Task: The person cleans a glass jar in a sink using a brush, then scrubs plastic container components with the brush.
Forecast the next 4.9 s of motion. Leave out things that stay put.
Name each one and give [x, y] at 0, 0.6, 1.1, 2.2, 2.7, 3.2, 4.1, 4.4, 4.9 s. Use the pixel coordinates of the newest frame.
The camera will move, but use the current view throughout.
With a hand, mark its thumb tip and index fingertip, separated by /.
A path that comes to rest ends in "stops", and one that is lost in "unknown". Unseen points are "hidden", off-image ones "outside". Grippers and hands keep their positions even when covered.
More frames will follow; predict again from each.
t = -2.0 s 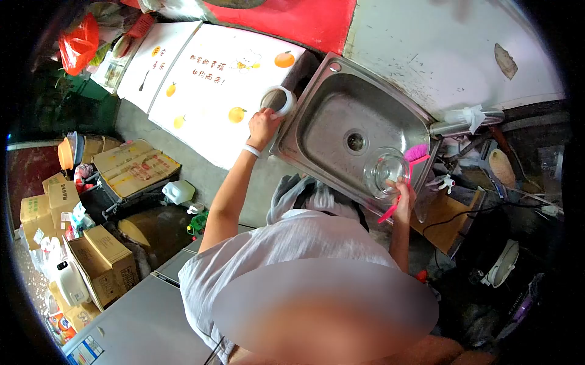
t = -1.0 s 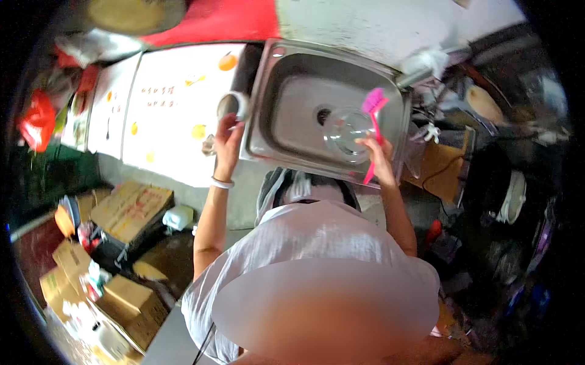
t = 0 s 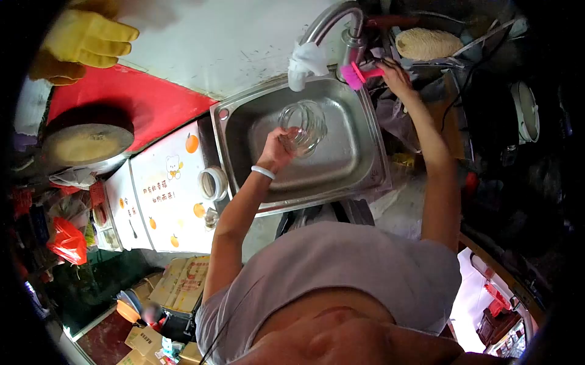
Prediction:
clear glass jar: [303, 127] [317, 119] [315, 119] [294, 126] [306, 123] [313, 107] [289, 109] [291, 114] [299, 111]
pink scrub brush: [369, 74] [372, 70] [371, 97] [316, 110] [323, 101] [352, 118] [318, 127] [319, 122] [338, 107]
left hand: [287, 131]/[297, 129] [303, 122]/[307, 121] [312, 121]/[308, 112] [289, 126]/[284, 111] [295, 128]/[295, 121] [306, 108]/[305, 106] [278, 116]/[281, 117] [284, 118]/[287, 117] [290, 115]/[295, 114]
right hand: [383, 72]/[376, 63] [382, 65]/[377, 51] [375, 102]/[380, 82] [318, 114]/[310, 107] [326, 102]/[318, 96] [352, 125]/[350, 113] [321, 135]/[315, 120] [320, 129]/[313, 114] [337, 115]/[335, 103]

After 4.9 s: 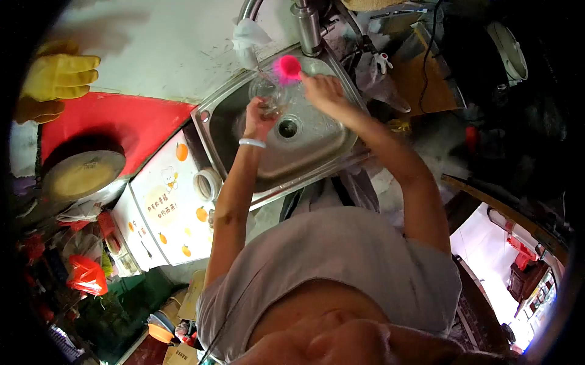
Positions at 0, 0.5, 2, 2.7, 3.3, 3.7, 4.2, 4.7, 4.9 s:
clear glass jar: [271, 93] [283, 105] [270, 108] [282, 105] [277, 89] [269, 89] [277, 92] stops
pink scrub brush: [306, 79] [289, 78] [278, 89] [294, 82] [316, 82] [302, 95] [313, 92] [316, 83] [305, 87]
left hand: [263, 99]/[268, 98] [269, 106]/[273, 104] [265, 110]/[256, 99] [262, 120]/[273, 95] [278, 102]/[268, 94] [273, 104]/[266, 92] [276, 108]/[270, 97] [277, 112]/[272, 100] [279, 109]/[275, 97]
right hand: [307, 87]/[303, 77] [291, 83]/[290, 77] [274, 99]/[273, 83] [282, 86]/[288, 90] [312, 84]/[307, 76] [303, 100]/[292, 90] [317, 96]/[306, 87] [314, 90]/[312, 89] [308, 91]/[300, 81]

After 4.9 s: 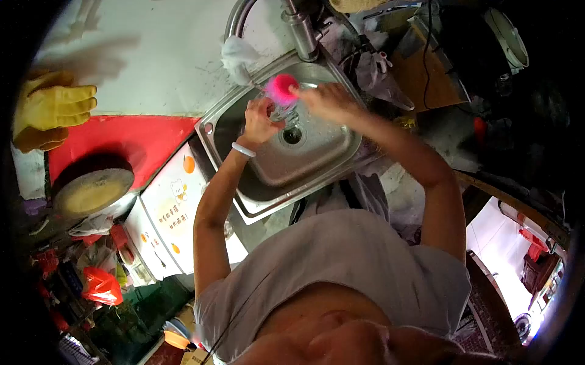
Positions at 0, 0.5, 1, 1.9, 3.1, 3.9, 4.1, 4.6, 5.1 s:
clear glass jar: [279, 102] [275, 108] [268, 104] [285, 99] [285, 91] [277, 103] [275, 98] [277, 101] [277, 107]
pink scrub brush: [303, 95] [299, 93] [287, 90] [314, 123] [329, 102] [296, 122] [288, 120] [292, 116] [291, 116]
left hand: [280, 119]/[275, 107] [275, 131]/[266, 121] [272, 123]/[258, 119] [263, 81]/[274, 85] [257, 89]/[265, 92] [283, 132]/[278, 106] [295, 116]/[283, 95] [302, 112]/[299, 107] [298, 108]/[293, 105]
right hand: [307, 99]/[297, 90] [302, 98]/[290, 87] [290, 94]/[279, 90] [311, 126]/[306, 108] [319, 87]/[319, 90] [288, 85]/[271, 90] [287, 90]/[272, 91] [292, 86]/[277, 91] [292, 91]/[283, 94]

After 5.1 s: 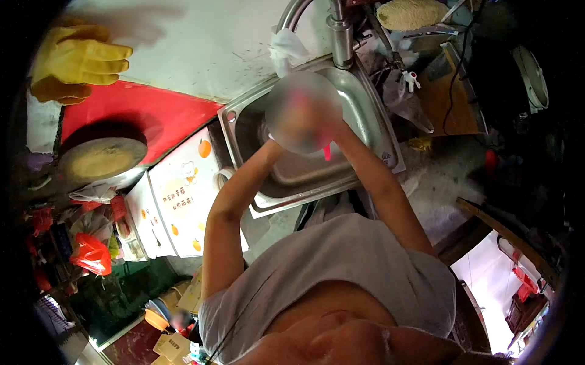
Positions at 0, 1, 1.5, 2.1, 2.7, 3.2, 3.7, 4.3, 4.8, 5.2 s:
clear glass jar: [306, 107] [316, 109] [299, 107] [291, 104] [303, 96] [310, 111] [309, 109] [318, 107] stops
pink scrub brush: [317, 119] [330, 111] [319, 112] [310, 114] [330, 107] [338, 100] [335, 97] [336, 113] [335, 109] [333, 106]
left hand: [328, 112]/[323, 108] [306, 91]/[318, 95] [311, 131]/[314, 123] [301, 108]/[307, 113] [318, 102]/[318, 108] [322, 133]/[322, 127] [304, 95]/[313, 96] [321, 109]/[331, 113] [315, 100]/[327, 106] [312, 101]/[327, 104]
right hand: [322, 94]/[312, 96] [333, 98]/[328, 94] [313, 90]/[309, 93] [304, 89]/[298, 94] [327, 86]/[326, 101] [318, 107]/[327, 107] [310, 107]/[317, 101] [326, 90]/[318, 100] [331, 97]/[324, 100] [333, 95]/[323, 96]

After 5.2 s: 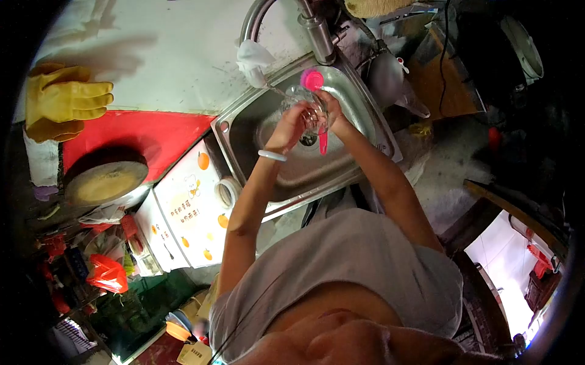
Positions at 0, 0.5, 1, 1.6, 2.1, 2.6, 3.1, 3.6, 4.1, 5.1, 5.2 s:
clear glass jar: [304, 110] [306, 120] [290, 120] [310, 101] [306, 104] [285, 101] [299, 100] [298, 101] [296, 126] [285, 136] [285, 132]
pink scrub brush: [321, 104] [315, 89] [309, 105] [320, 119] [319, 123] [335, 104] [325, 121] [323, 110] [310, 105] [309, 98] [310, 99]
left hand: [295, 104]/[311, 104] [277, 125]/[298, 127] [268, 112]/[283, 113] [292, 119]/[293, 113] [304, 103]/[308, 107] [266, 91]/[286, 93] [273, 85]/[303, 84] [279, 86]/[310, 87] [303, 136]/[297, 124] [291, 138]/[289, 126] [288, 138]/[286, 126]
right hand: [318, 93]/[309, 96] [300, 115]/[308, 96] [294, 97]/[295, 105] [328, 88]/[311, 92] [323, 96]/[309, 100] [327, 99]/[329, 90] [327, 128]/[319, 110] [322, 115]/[319, 100] [311, 107]/[304, 103] [290, 105]/[295, 98] [297, 105]/[297, 97]

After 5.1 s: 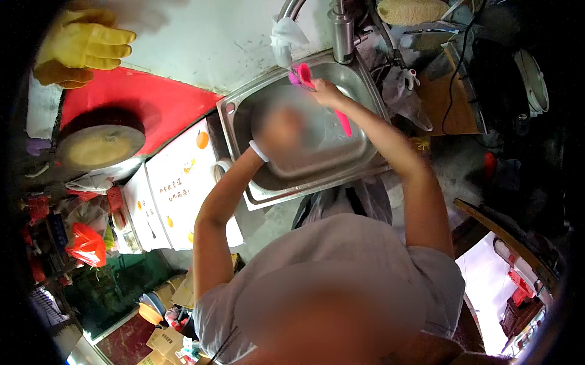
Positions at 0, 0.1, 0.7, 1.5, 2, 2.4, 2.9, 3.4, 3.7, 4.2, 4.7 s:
clear glass jar: [294, 123] [294, 120] [293, 107] [312, 93] [311, 93] [305, 90] [305, 92] [308, 96] [307, 84] [321, 93] [313, 89]
pink scrub brush: [322, 92] [323, 93] [351, 99] [348, 97] [334, 93] [330, 93] [350, 112] [351, 107] [343, 132] [348, 106] [330, 120]
left hand: [299, 127]/[300, 114] [297, 126]/[297, 114] [306, 107]/[298, 90] [306, 101]/[302, 81] [307, 101]/[305, 83] [308, 100]/[305, 80] [297, 95]/[292, 82] [300, 97]/[297, 86] [297, 85]/[297, 84] [308, 88]/[310, 93] [287, 79]/[293, 82]
right hand: [303, 95]/[307, 90] [310, 97]/[310, 89] [335, 96]/[346, 84] [349, 104]/[341, 92] [337, 97]/[331, 85] [331, 99]/[327, 86] [342, 106]/[341, 99] [343, 105]/[344, 105] [338, 129]/[337, 125] [334, 85]/[332, 94] [326, 99]/[315, 108]

